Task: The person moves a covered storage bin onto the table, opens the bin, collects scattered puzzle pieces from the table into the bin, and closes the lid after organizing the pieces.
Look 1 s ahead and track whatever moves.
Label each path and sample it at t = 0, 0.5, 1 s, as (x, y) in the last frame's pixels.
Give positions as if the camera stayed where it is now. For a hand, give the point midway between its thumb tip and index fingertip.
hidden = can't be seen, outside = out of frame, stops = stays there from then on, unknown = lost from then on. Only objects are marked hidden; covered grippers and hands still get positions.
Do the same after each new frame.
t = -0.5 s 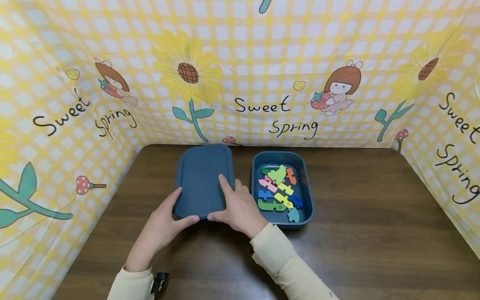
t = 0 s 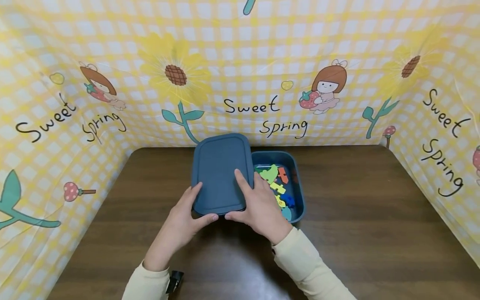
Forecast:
dark blue plastic bin lid: (222, 174) (257, 177) hidden
left hand: (202, 196) (235, 200) unknown
right hand: (223, 191) (259, 194) unknown

